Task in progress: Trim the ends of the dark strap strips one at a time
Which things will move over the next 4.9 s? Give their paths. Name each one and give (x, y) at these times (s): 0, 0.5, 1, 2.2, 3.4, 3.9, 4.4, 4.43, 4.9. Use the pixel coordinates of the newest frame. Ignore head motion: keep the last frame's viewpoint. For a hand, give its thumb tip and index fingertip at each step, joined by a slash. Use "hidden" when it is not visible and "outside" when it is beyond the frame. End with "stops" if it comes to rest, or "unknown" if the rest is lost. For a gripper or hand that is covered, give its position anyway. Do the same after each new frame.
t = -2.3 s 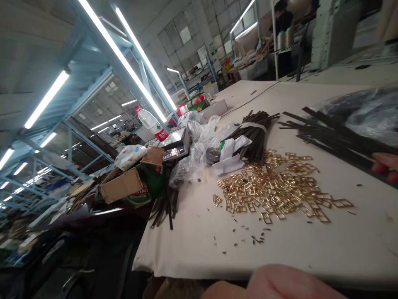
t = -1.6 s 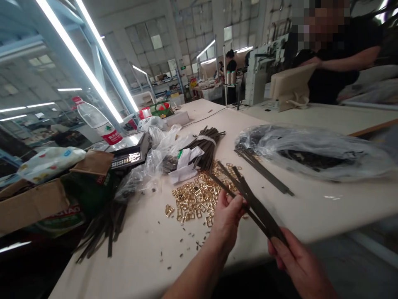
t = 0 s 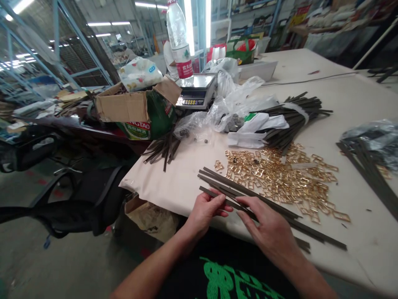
dark strap strip: (239, 208) (237, 204) (233, 212) (291, 281) (236, 240) (237, 234) (235, 232) (235, 232) (233, 236)
left hand: (226, 194)/(225, 197) (212, 186)/(224, 194) (221, 196)/(223, 193) (271, 275)/(268, 279) (237, 227)/(231, 231) (240, 242)/(236, 233) (230, 233)/(233, 238) (230, 233)/(233, 238) (229, 239)/(228, 243)
right hand: (242, 209)/(238, 198) (236, 204)/(232, 197) (234, 212)/(236, 224) (332, 274)/(344, 246) (244, 251)/(233, 245) (243, 242)/(233, 236) (243, 241)/(231, 233) (243, 241)/(231, 232) (246, 245)/(233, 239)

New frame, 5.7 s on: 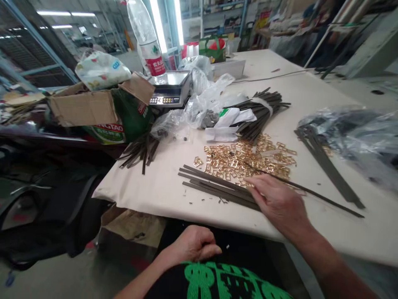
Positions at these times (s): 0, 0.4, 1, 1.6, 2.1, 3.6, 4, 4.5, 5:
dark strap strip: hidden (229, 197) (221, 230) (218, 235) (226, 237) (224, 256) (219, 243) (229, 244) (222, 237)
left hand: (221, 252)/(215, 255) (214, 239)/(213, 243) (184, 199)/(189, 203) (197, 209)/(199, 213) (185, 207)/(184, 208) unknown
right hand: (249, 186)/(244, 179) (226, 193)/(226, 198) (224, 230)/(228, 243) (218, 237)/(223, 248) (258, 259)/(254, 258) (257, 272)/(248, 270) (243, 252)/(242, 256) (236, 241)/(231, 239) (229, 241)/(222, 243)

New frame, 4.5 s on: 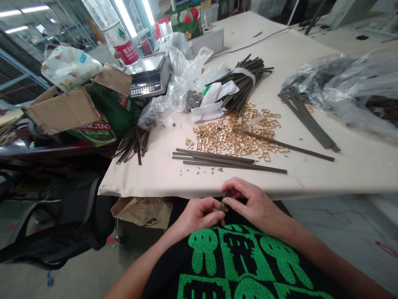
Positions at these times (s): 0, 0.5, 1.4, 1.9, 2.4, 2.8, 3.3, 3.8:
dark strap strip: (224, 203) (217, 200) (214, 185) (291, 130) (292, 141) stops
dark strap strip: hidden hidden hidden hidden (219, 164) (215, 173) (213, 198) (218, 201)
left hand: (224, 214)/(224, 216) (217, 208)/(221, 213) (214, 187)/(220, 190) (206, 234)/(225, 227) (195, 210)/(207, 210) (193, 186)/(198, 180) (185, 180)/(192, 183) (191, 185)/(196, 186)
right hand: (227, 198)/(223, 198) (222, 200)/(216, 203) (220, 222)/(214, 210) (284, 129)/(281, 126) (223, 162)/(222, 169) (219, 172)/(218, 175) (218, 200)/(223, 204) (227, 203)/(231, 208)

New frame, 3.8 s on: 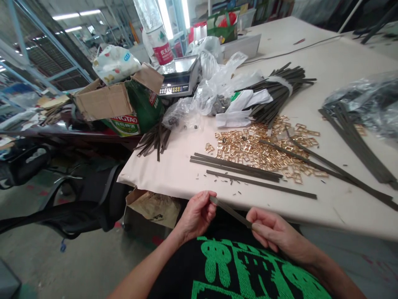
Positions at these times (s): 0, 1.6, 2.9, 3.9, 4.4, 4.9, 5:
dark strap strip: (236, 216) (242, 220) (243, 213) (339, 171) (343, 174) stops
dark strap strip: (261, 184) (261, 184) (261, 184) (261, 184) (257, 180) (226, 193) (225, 193)
right hand: (246, 222)/(248, 227) (260, 231)/(258, 232) (252, 216)/(249, 223) (330, 170)/(319, 162) (306, 196)/(303, 201) (267, 220)/(260, 224) (266, 221)/(259, 224)

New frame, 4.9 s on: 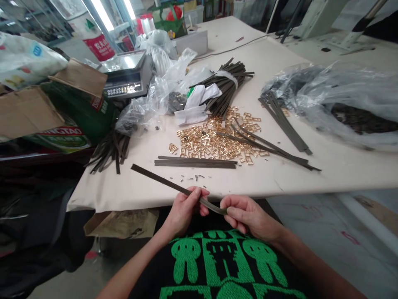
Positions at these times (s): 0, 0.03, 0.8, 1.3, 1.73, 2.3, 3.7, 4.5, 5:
dark strap strip: (187, 192) (187, 192) (186, 198) (204, 212) (199, 214) (193, 211) (310, 193) (276, 138) (276, 138)
dark strap strip: hidden hidden hidden hidden hidden hidden hidden (204, 164) (199, 186)
left hand: (202, 187)/(208, 193) (201, 187)/(207, 193) (189, 187)/(196, 190) (192, 195)/(198, 197) (185, 199)/(190, 198) (188, 199)/(187, 201) (190, 217)/(191, 223) (189, 218)/(192, 217) (181, 202)/(186, 192)
right hand: (224, 208)/(221, 212) (224, 208)/(220, 212) (221, 211)/(220, 215) (220, 220)/(217, 221) (205, 216)/(210, 226) (195, 213)/(194, 216) (260, 178)/(256, 180) (207, 163)/(208, 166) (203, 184)/(209, 192)

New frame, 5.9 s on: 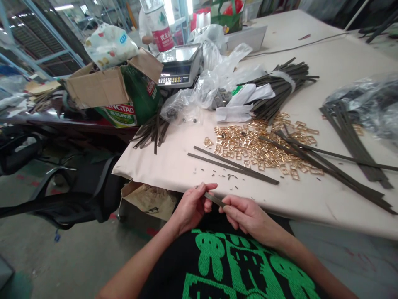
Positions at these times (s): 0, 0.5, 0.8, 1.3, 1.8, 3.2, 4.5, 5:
dark strap strip: (221, 203) (223, 204) (222, 205) (279, 195) (286, 233) (233, 207) (359, 160) (359, 160)
left hand: (207, 183)/(217, 187) (212, 188)/(215, 188) (212, 189)/(215, 188) (243, 218)/(247, 211) (239, 223)/(240, 228) (233, 207)/(230, 207) (216, 215)/(219, 213) (219, 212)/(221, 212)
right hand: (222, 208)/(222, 217) (225, 207)/(223, 217) (224, 210)/(223, 218) (270, 196)/(274, 195) unknown

